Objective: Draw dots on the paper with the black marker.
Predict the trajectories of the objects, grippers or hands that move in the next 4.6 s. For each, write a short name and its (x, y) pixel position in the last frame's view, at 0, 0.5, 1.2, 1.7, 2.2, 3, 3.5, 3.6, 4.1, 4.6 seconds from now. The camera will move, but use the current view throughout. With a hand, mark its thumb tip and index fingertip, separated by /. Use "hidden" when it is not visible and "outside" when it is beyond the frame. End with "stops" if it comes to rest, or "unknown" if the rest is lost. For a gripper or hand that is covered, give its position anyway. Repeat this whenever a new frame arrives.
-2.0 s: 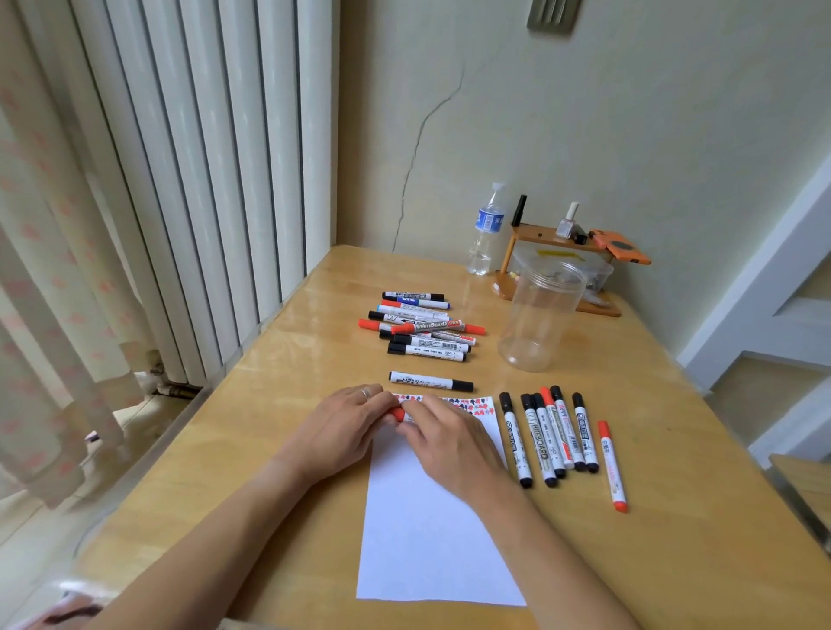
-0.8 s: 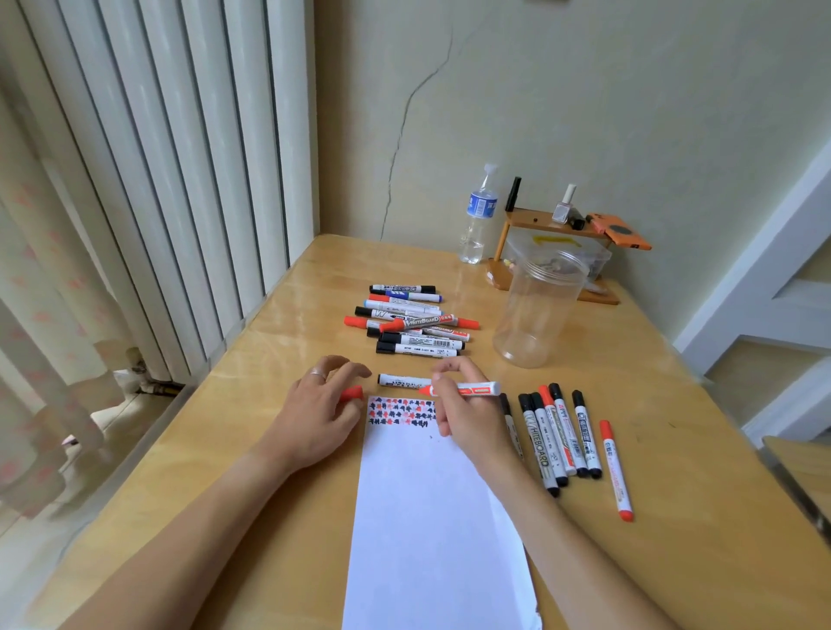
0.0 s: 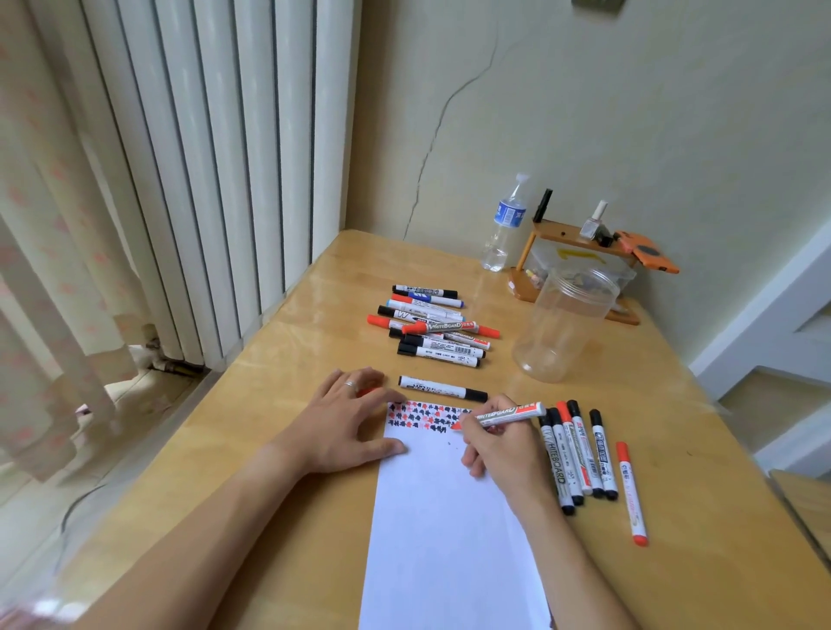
red whiteboard marker: (504, 416) (500, 417) (500, 416) (500, 415) (501, 415) (502, 415) (488, 423) (493, 422) (445, 417) (447, 433)
red marker cap: hidden hidden hidden hidden hidden (377, 393) (413, 404) (413, 406) (414, 410) (414, 422)
left hand: (404, 442)/(404, 396) (404, 441)/(404, 397) (403, 439)/(404, 396) (403, 440)/(404, 396) (403, 439)/(405, 395) (360, 395)/(372, 386) (399, 410)/(411, 400) (400, 410)/(412, 401) (400, 410)/(410, 404) (413, 419)/(413, 417)
right hand: (466, 421)/(475, 428) (463, 420)/(470, 427) (464, 419)/(472, 428) (465, 419)/(472, 426) (465, 416)/(472, 426) (461, 411)/(471, 417) (446, 417)/(455, 414) (452, 416)/(459, 413) (469, 408)/(438, 408) (441, 443)/(444, 428)

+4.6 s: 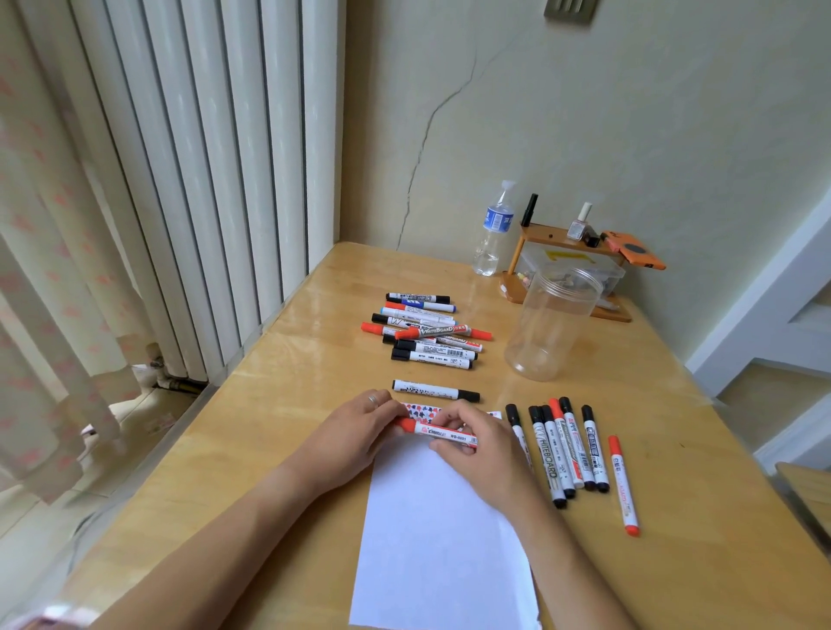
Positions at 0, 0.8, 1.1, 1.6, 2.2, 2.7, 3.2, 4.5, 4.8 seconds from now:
red whiteboard marker: (439, 433) (421, 438) (428, 441) (498, 410) hidden hidden (507, 400) stops
red marker cap: (406, 423) (403, 432) (409, 434) (496, 395) hidden hidden (507, 399) stops
black whiteboard marker: (435, 391) (435, 391) (435, 391) (435, 391) (435, 391) (443, 378) (435, 416) (461, 418) (465, 393)
black marker cap: (469, 395) (469, 395) (469, 395) (469, 395) (469, 395) (436, 353) hidden (412, 385) (411, 391)
left hand: (404, 420)/(406, 419) (397, 429)/(410, 423) (407, 428)/(415, 426) (382, 409)/(397, 387) (363, 406)/(376, 380) (387, 403)/(394, 375) (405, 413)/(405, 414) (422, 390)/(422, 374) (391, 417)/(395, 389)
right hand: (433, 443)/(435, 428) (428, 434)/(435, 454) (433, 432)/(443, 458) (495, 417)/(504, 413) (466, 407)/(460, 384) (449, 398)/(455, 398) (453, 409)/(460, 426) (457, 418)/(465, 407) (469, 399)/(455, 397)

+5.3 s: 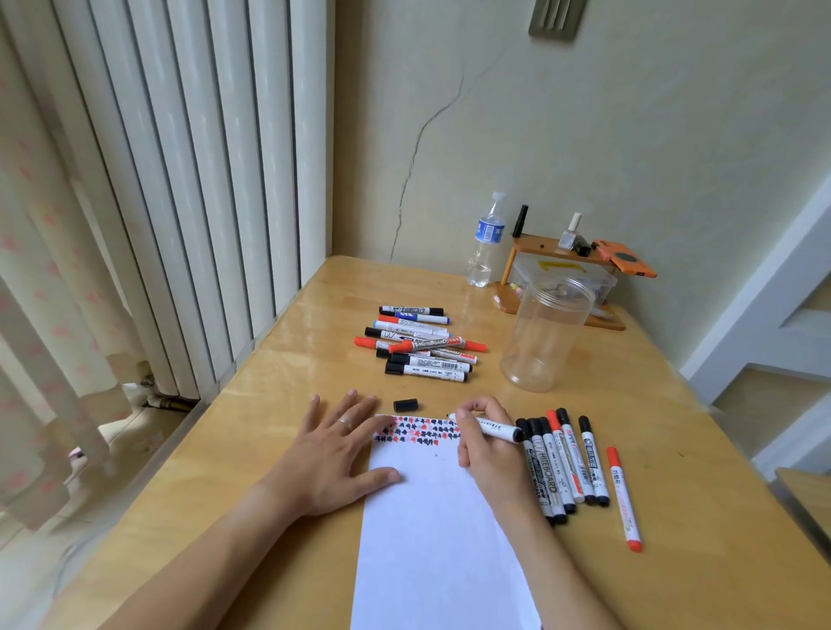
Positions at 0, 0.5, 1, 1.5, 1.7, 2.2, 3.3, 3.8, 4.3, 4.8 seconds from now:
black whiteboard marker: (488, 427) (489, 429) (485, 430) (486, 431) (487, 430) (486, 430) (487, 435) (476, 434) (462, 434) (445, 440)
black marker cap: (405, 405) (405, 405) (405, 405) (405, 405) (405, 405) (405, 405) (406, 406) (408, 418) (415, 431) (404, 425)
left hand: (398, 469)/(392, 414) (395, 473)/(392, 408) (395, 474)/(390, 409) (396, 473)/(390, 408) (396, 473)/(390, 409) (396, 472)/(390, 409) (402, 409)/(401, 389) (397, 426)/(414, 417) (405, 435)/(424, 431) (410, 423)/(416, 426)
right hand: (455, 411)/(456, 411) (457, 428)/(466, 441) (451, 430)/(461, 442) (450, 433)/(460, 443) (454, 430)/(463, 441) (452, 430)/(461, 441) (451, 428)/(459, 439) (438, 424)/(443, 424) (453, 421)/(431, 426) (440, 447)/(440, 438)

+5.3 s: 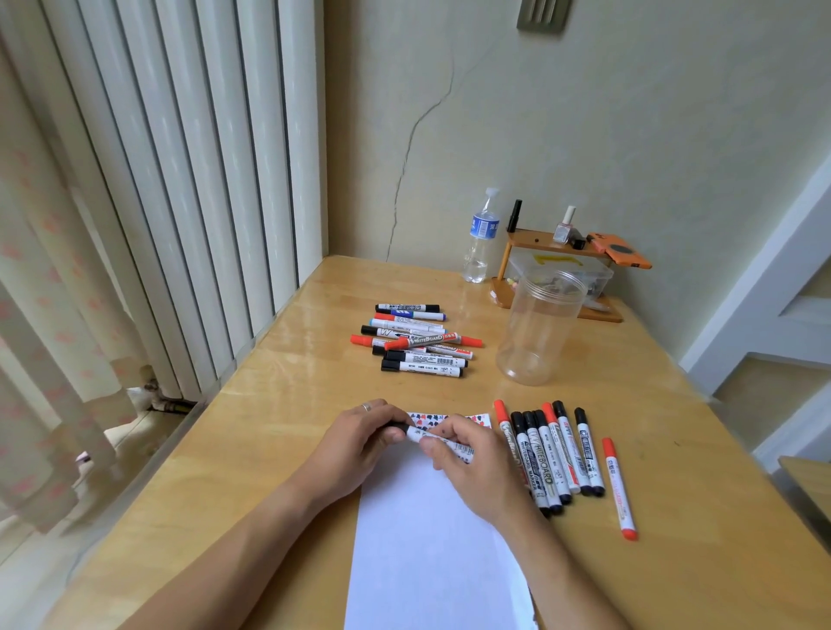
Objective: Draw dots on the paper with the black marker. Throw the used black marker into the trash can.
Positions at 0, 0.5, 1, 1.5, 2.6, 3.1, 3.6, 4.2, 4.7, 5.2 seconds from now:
black whiteboard marker: (436, 442) (443, 432) outside outside hidden hidden hidden hidden hidden hidden
black marker cap: (401, 427) (420, 416) outside outside hidden hidden hidden hidden hidden hidden
black whiteboard marker: (422, 368) (422, 368) (422, 368) (422, 368) (422, 368) (422, 368) (422, 368) (427, 371) (424, 380) (410, 420)
black marker cap: (391, 366) (391, 366) (391, 366) (391, 366) (391, 366) (391, 366) (391, 366) (397, 367) (396, 368) (397, 415)
left hand: (404, 422)/(408, 422) (401, 415)/(409, 393) (350, 422)/(350, 413) (355, 465)/(340, 456) (467, 504)/(459, 485) (398, 463)/(394, 453) (380, 405)/(390, 385) (378, 370)/(398, 351) (379, 372)/(397, 357) (399, 415)/(399, 423)
right hand: (425, 438)/(431, 447) (439, 441)/(458, 444) outside outside outside (510, 469)/(497, 461) (433, 431)/(430, 434) (439, 428)/(431, 428) (450, 422)/(445, 420) (412, 420)/(414, 419)

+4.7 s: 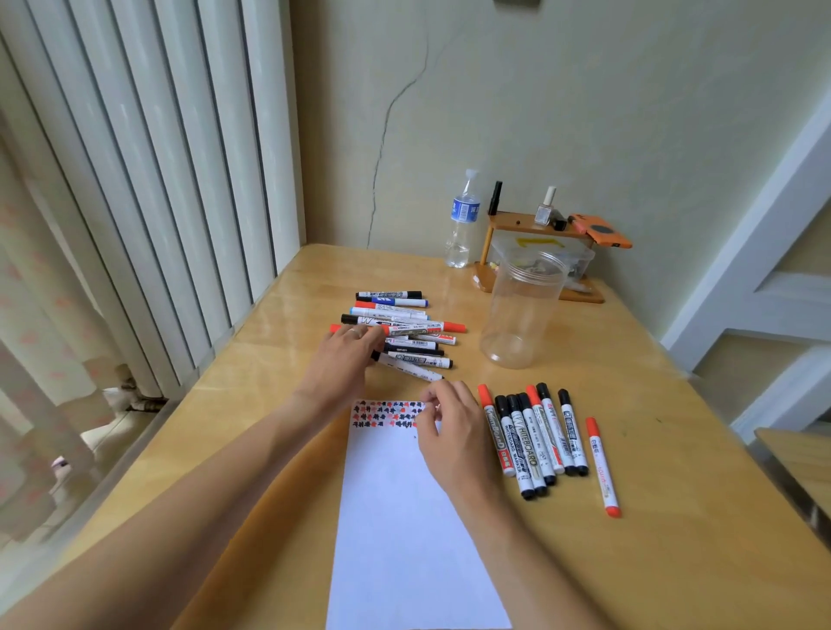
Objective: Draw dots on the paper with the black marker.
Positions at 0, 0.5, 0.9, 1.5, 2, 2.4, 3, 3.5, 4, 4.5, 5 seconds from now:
black whiteboard marker: (406, 368) (392, 408) (395, 423) (396, 416) (428, 411) (445, 405) (473, 408) (464, 416) stops
black marker cap: (377, 356) (376, 404) (371, 419) (357, 410) (328, 397) (325, 389) stops
left hand: (360, 361)/(377, 344) (380, 404)/(381, 412) (379, 406)/(377, 416) (373, 400)/(370, 407) (343, 394)/(347, 378) (353, 433)/(350, 413) (368, 466)/(367, 410) (373, 466)/(369, 406) (374, 465)/(372, 398) stops
right hand: (434, 408)/(428, 406) (394, 408)/(396, 407) (385, 421)/(392, 415) (385, 419)/(398, 415) (435, 401)/(420, 391) (413, 404)/(417, 400) (432, 400)/(445, 408) (427, 419)/(438, 429) stops

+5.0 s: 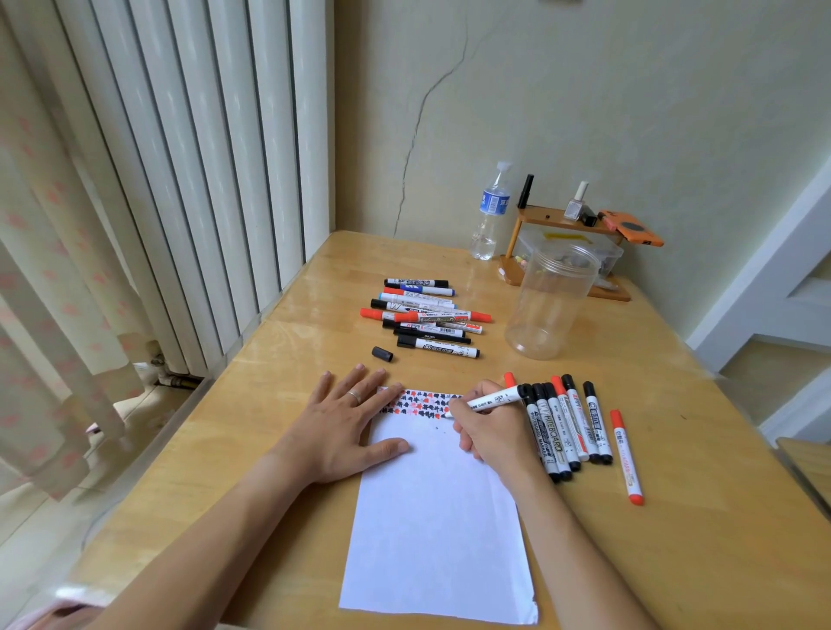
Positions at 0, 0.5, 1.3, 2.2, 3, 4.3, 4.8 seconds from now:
black whiteboard marker: (490, 401) (491, 400) (483, 403) (466, 399) (441, 404) (546, 391) (548, 381)
black marker cap: (382, 353) (382, 353) (386, 354) (409, 378) (411, 386) (540, 375) (547, 375)
left hand: (406, 441)/(403, 378) (406, 441)/(402, 379) (367, 359)/(386, 350) (395, 386)/(412, 374) (403, 389)/(412, 385) (385, 380)/(385, 378) (395, 386)/(394, 367)
right hand: (454, 404)/(465, 413) (456, 405)/(466, 412) (444, 396)/(460, 403) (447, 392)/(449, 394) (435, 412)/(436, 401) (541, 410)/(551, 401) (537, 404)/(547, 397)

